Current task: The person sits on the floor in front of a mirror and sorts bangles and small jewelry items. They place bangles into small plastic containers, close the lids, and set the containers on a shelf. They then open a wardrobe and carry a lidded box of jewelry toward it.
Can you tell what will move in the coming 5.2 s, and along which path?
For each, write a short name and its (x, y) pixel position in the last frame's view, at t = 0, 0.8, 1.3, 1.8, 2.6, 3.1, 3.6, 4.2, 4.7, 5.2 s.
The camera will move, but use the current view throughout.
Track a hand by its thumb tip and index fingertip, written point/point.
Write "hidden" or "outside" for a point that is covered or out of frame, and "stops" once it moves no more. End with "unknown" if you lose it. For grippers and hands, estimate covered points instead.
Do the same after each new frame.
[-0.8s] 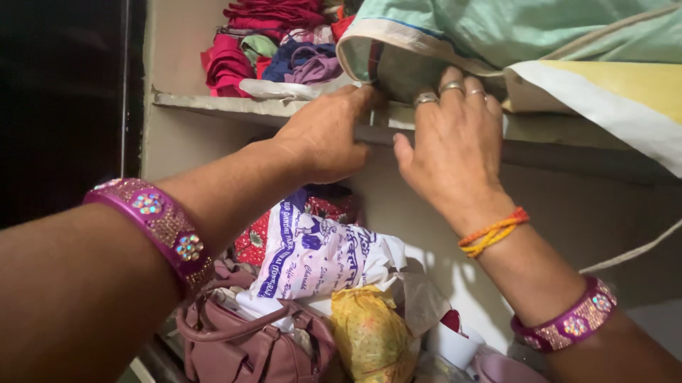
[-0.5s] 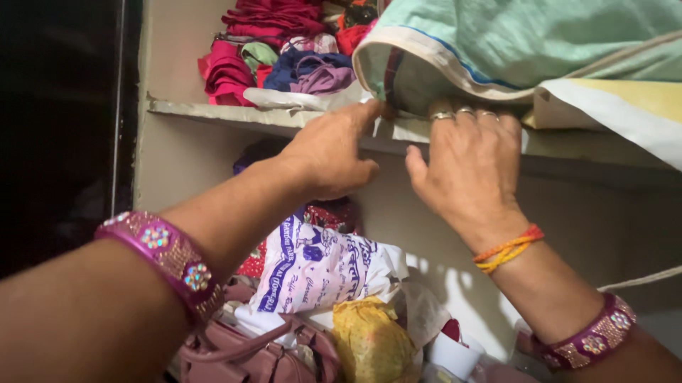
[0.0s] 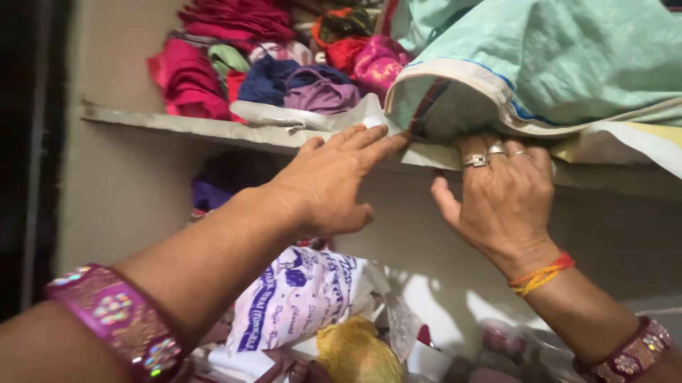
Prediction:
mint green fabric bag: (543, 69) (578, 99) (609, 100) (633, 107) stops
left hand: (366, 220)/(400, 135) (283, 197)/(313, 122) (301, 186)/(318, 135) (323, 196)/(319, 127) (394, 262)/(366, 179) outside outside outside outside outside
right hand: (437, 181)/(460, 147) (462, 186)/(483, 155) (442, 196)/(474, 150) (429, 201)/(463, 144) (532, 382)/(533, 346) outside outside outside outside outside

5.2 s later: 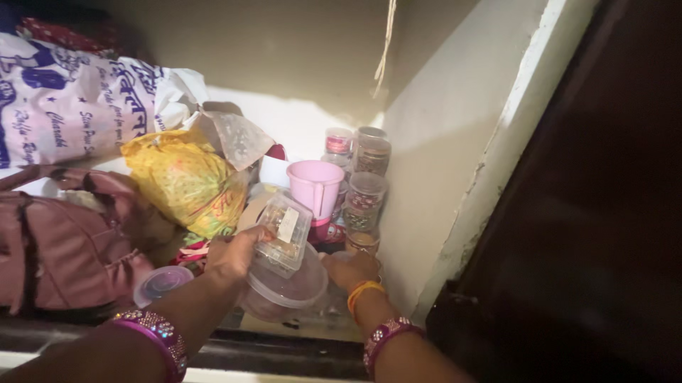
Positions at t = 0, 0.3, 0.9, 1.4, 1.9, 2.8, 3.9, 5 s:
round clear lidded container: (286, 282) (270, 272) (139, 215) outside hidden hidden hidden hidden
clear rectangular jewelry box: (280, 233) (256, 223) (67, 146) outside hidden hidden hidden hidden
left hand: (265, 235)/(247, 244) (241, 224)/(242, 225) (40, 153)/(121, 166) outside unknown
right hand: (323, 259)/(355, 260) (332, 262)/(362, 248) (210, 129)/(185, 151) (49, 65)/(15, 98) unknown

